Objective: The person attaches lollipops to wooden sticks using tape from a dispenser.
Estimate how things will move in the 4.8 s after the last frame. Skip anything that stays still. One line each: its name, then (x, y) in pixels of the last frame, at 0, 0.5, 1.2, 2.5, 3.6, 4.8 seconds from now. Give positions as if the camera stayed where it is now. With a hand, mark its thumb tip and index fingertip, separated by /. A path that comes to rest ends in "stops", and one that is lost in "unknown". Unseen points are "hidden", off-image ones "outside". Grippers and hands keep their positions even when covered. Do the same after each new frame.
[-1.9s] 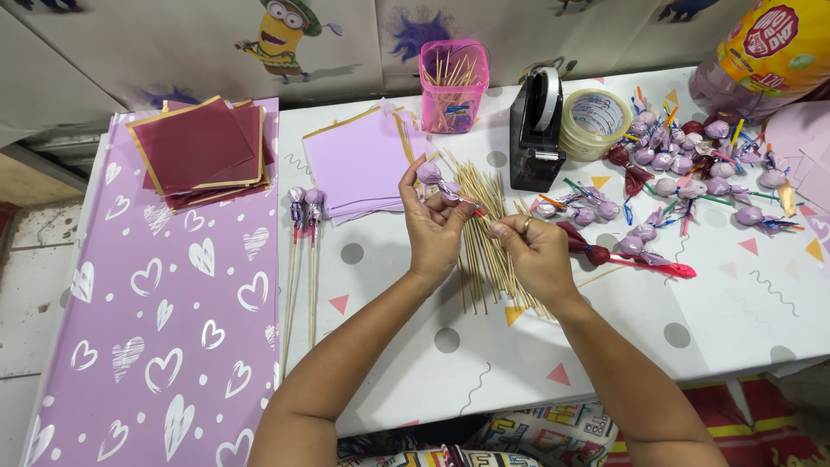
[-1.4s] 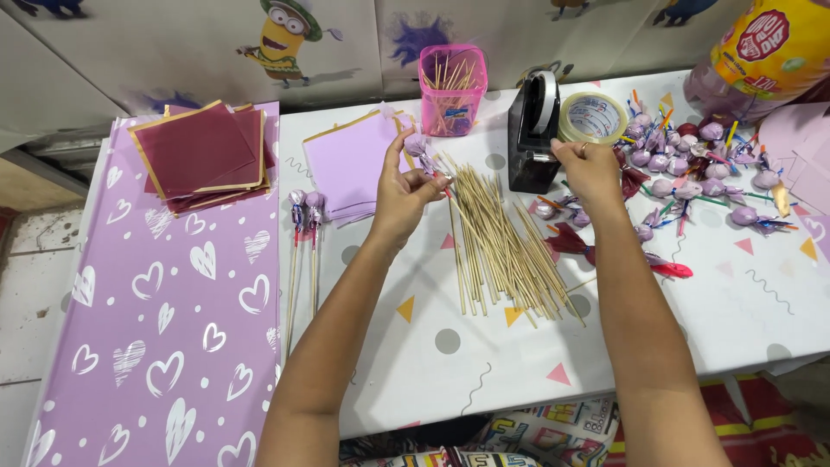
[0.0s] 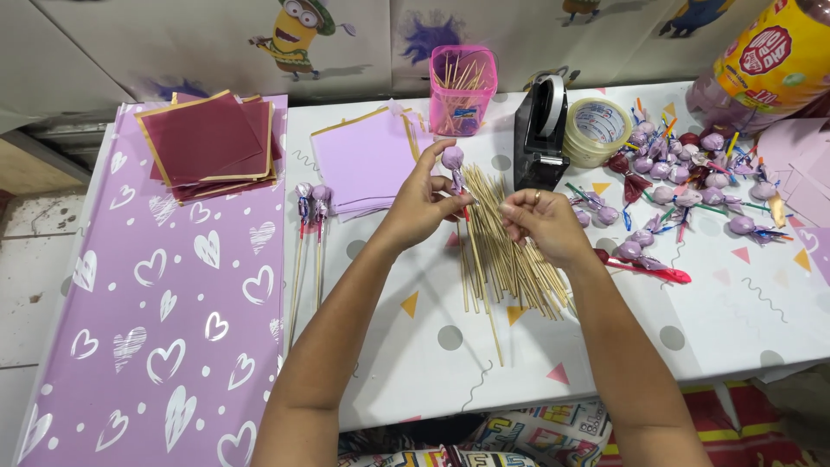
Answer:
purple lollipop on a wooden stick: (463, 197) (468, 211) (469, 214) (477, 226) (470, 192) (477, 199)
piece of clear tape: (494, 205) (475, 226) (473, 232) (486, 231) hidden hidden
left hand: (467, 199)/(453, 142) (473, 220)/(469, 156) (469, 237)/(468, 159) (483, 248)/(495, 172) (475, 181)/(465, 180) (478, 199)/(468, 189)
right hand: (503, 207)/(502, 207) (487, 231)/(484, 230) (485, 234)/(487, 234) (484, 235)/(490, 238) (477, 203)/(471, 206) (502, 193)/(497, 178)

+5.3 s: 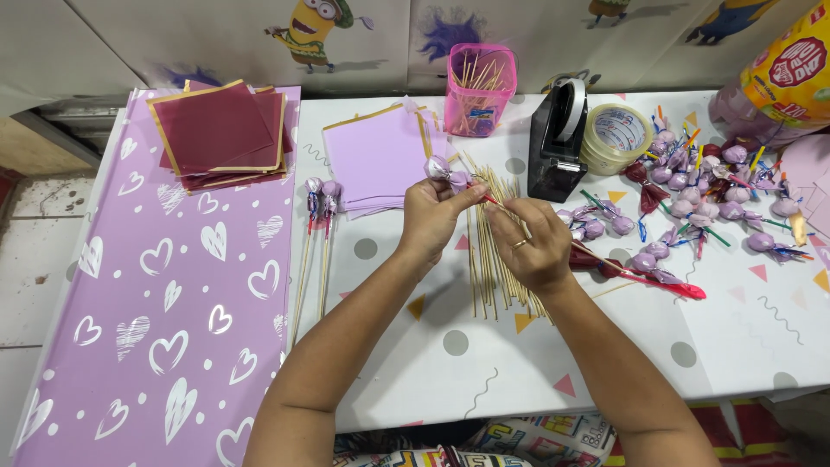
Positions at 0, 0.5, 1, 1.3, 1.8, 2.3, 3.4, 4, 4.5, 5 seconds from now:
purple lollipop on a wooden stick: (485, 196) (494, 202) (489, 199) (482, 196) (490, 199) (492, 203) (423, 203) (334, 239) (341, 237) (341, 237)
purple lollipop with pink stem: (564, 218) (564, 218) (564, 218) (564, 218) hidden hidden hidden (564, 218) (521, 212) (450, 188)
left hand: (487, 185)/(474, 180) (495, 198)/(486, 192) (493, 189)/(480, 184) (486, 183)/(472, 181) (492, 195)/(482, 189) (509, 205)/(495, 172) (429, 196)/(419, 173) (350, 235)/(334, 214) (483, 233)/(477, 190) (459, 194)/(455, 177)
right hand: (491, 210)/(488, 208) (511, 195)/(507, 201) (504, 222)/(513, 187) (494, 206)/(493, 208) (510, 201)/(512, 203) (508, 211)/(515, 202) (535, 192)/(537, 186) (557, 230)/(567, 213) (519, 204)/(525, 203) (519, 213)/(530, 215)

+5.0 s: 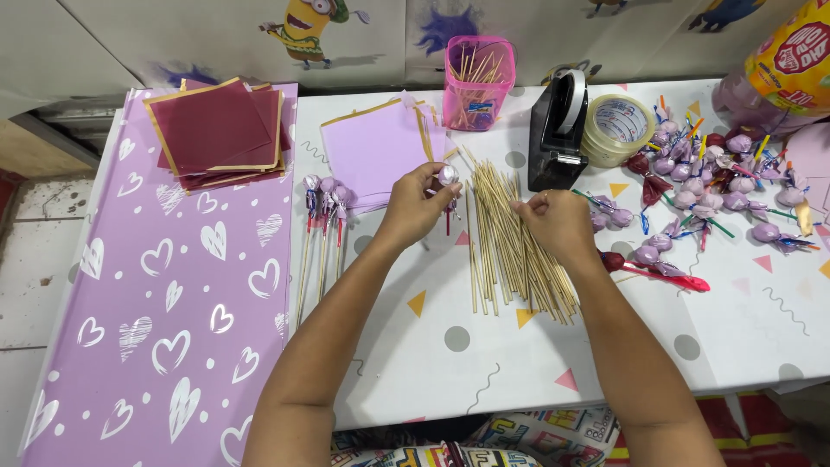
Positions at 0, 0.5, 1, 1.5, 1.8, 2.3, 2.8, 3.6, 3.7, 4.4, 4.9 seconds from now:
purple lollipop with pink stem: (447, 182) (436, 170) (441, 171) (437, 168) (420, 149) (421, 150) (432, 158) (446, 164) (448, 163) (440, 150) (455, 152)
wooden stick: hidden hidden (543, 248) (542, 247) (524, 241) (528, 237) (542, 246) (532, 258) (529, 261) (494, 253) (493, 270)
left hand: (457, 187)/(453, 171) (444, 173)/(443, 161) (448, 174)/(446, 162) (451, 172)/(440, 156) (445, 169)/(408, 141) (447, 173)/(410, 139) (467, 178)/(420, 143) (479, 191)/(435, 149) (480, 191)/(438, 148) (463, 185)/(438, 148) (471, 188)/(462, 167)
right hand: (519, 206)/(529, 208) (538, 208)/(541, 206) (519, 208)/(521, 207) (530, 181)/(525, 184) (478, 215)/(477, 212) (486, 208)/(485, 207) (492, 212)/(492, 205) (495, 220)/(490, 229) (498, 217)/(490, 224) (588, 154)/(592, 148) (573, 146)/(576, 150)

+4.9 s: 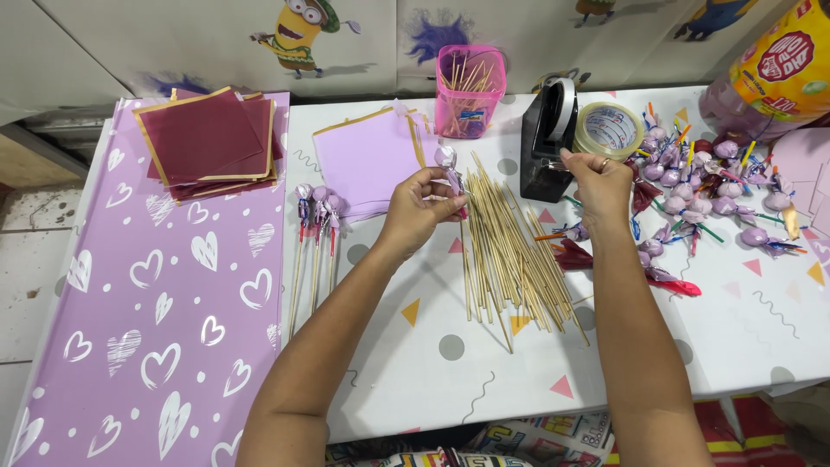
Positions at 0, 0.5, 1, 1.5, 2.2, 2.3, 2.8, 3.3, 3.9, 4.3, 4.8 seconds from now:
purple lollipop with pink stem: (447, 162) (450, 162) (448, 159) (451, 163) (456, 166) (456, 165) (471, 178) (475, 181) stops
wooden stick: (488, 279) (490, 280) (489, 277) (491, 280) (494, 291) (494, 292) (487, 309) stops
piece of clear tape: (552, 162) (554, 164) (558, 167) (566, 181) (534, 212) (526, 213) (489, 236) (483, 243) stops
left hand: (464, 198)/(455, 176) (466, 200)/(456, 178) (465, 196)/(455, 174) (466, 199)/(458, 177) (470, 200)/(463, 182) (470, 200)/(463, 182) (478, 218)/(475, 195) (479, 221)/(477, 199) (481, 225)/(480, 202) stops
right hand: (564, 155)/(568, 158) (567, 147)/(566, 153) (571, 169)/(571, 170) (567, 195)/(570, 197) (534, 214)/(531, 215) (530, 207)/(526, 208) (494, 236)/(499, 235) (488, 245)/(495, 242) (487, 249)/(498, 245) (482, 251)/(500, 249) (491, 252)/(502, 251)

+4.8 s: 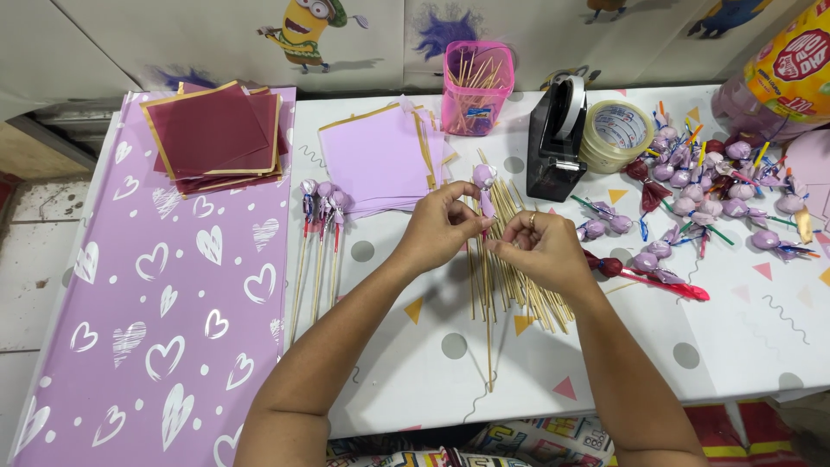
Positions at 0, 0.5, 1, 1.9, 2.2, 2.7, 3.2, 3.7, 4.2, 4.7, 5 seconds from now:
purple lollipop with pink stem: (484, 182) (486, 180) (487, 180) (451, 151) (455, 149) (450, 155) (447, 163) (441, 186) (450, 190) (460, 198) (466, 185)
wooden stick: (489, 313) (486, 314) (486, 313) (535, 254) (539, 255) (541, 252) (544, 251) (553, 236) (573, 249) (562, 245) (572, 250)
left hand: (485, 223)/(484, 203) (485, 222)/(488, 202) (487, 217)/(490, 202) (479, 200)/(466, 174) (493, 209)/(488, 194) (492, 208)/(489, 203) (485, 182)/(486, 203) (485, 192)/(487, 201) (492, 204)/(489, 207) (504, 215)/(502, 206) (507, 204)/(496, 196)
right hand: (496, 249)/(507, 249) (502, 248)/(504, 246) (491, 244)/(497, 241) (510, 224)/(505, 224) (518, 220)/(510, 223) (516, 223)/(517, 223) (515, 222)/(516, 222) (506, 226)/(518, 193) (505, 213)/(506, 214) (513, 206)/(508, 209) (526, 202)/(524, 207)

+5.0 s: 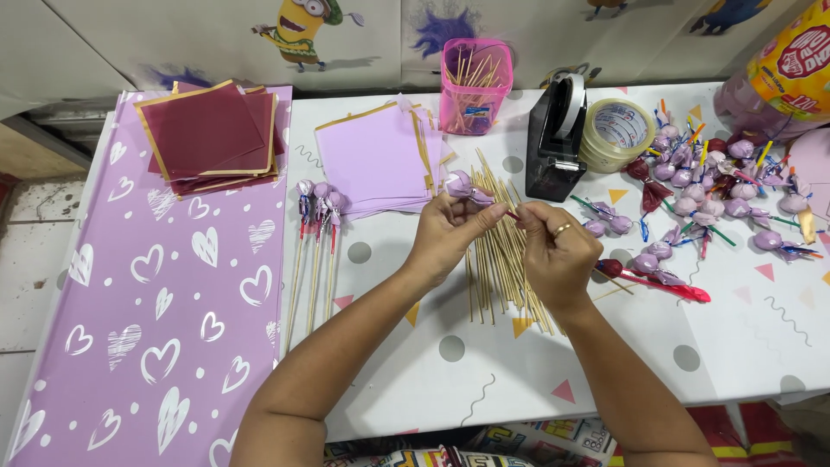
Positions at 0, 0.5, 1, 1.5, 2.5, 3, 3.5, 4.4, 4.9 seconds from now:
purple lollipop with pink stem: (463, 187) (463, 197) (450, 193) (461, 211) (459, 204) (450, 198) (459, 200) (458, 207) (455, 207)
wooden stick: (571, 253) (550, 264) (565, 254) (547, 252) (551, 250) (571, 258) (572, 247) (549, 234) (550, 247)
left hand: (504, 206)/(494, 197) (501, 223)/(497, 212) (499, 208)/(489, 204) (501, 224)/(501, 220) (501, 223)/(496, 218) (501, 215)/(488, 205) (506, 225)/(491, 178) (497, 223)/(492, 210) (498, 230)/(488, 183)
right hand: (524, 204)/(522, 208) (512, 219)/(508, 219) (508, 216)/(505, 217) (511, 217)/(502, 214) (514, 217)/(508, 219) (512, 214)/(511, 216) (519, 216)/(521, 216) (509, 228)/(525, 206) (506, 234)/(515, 208)

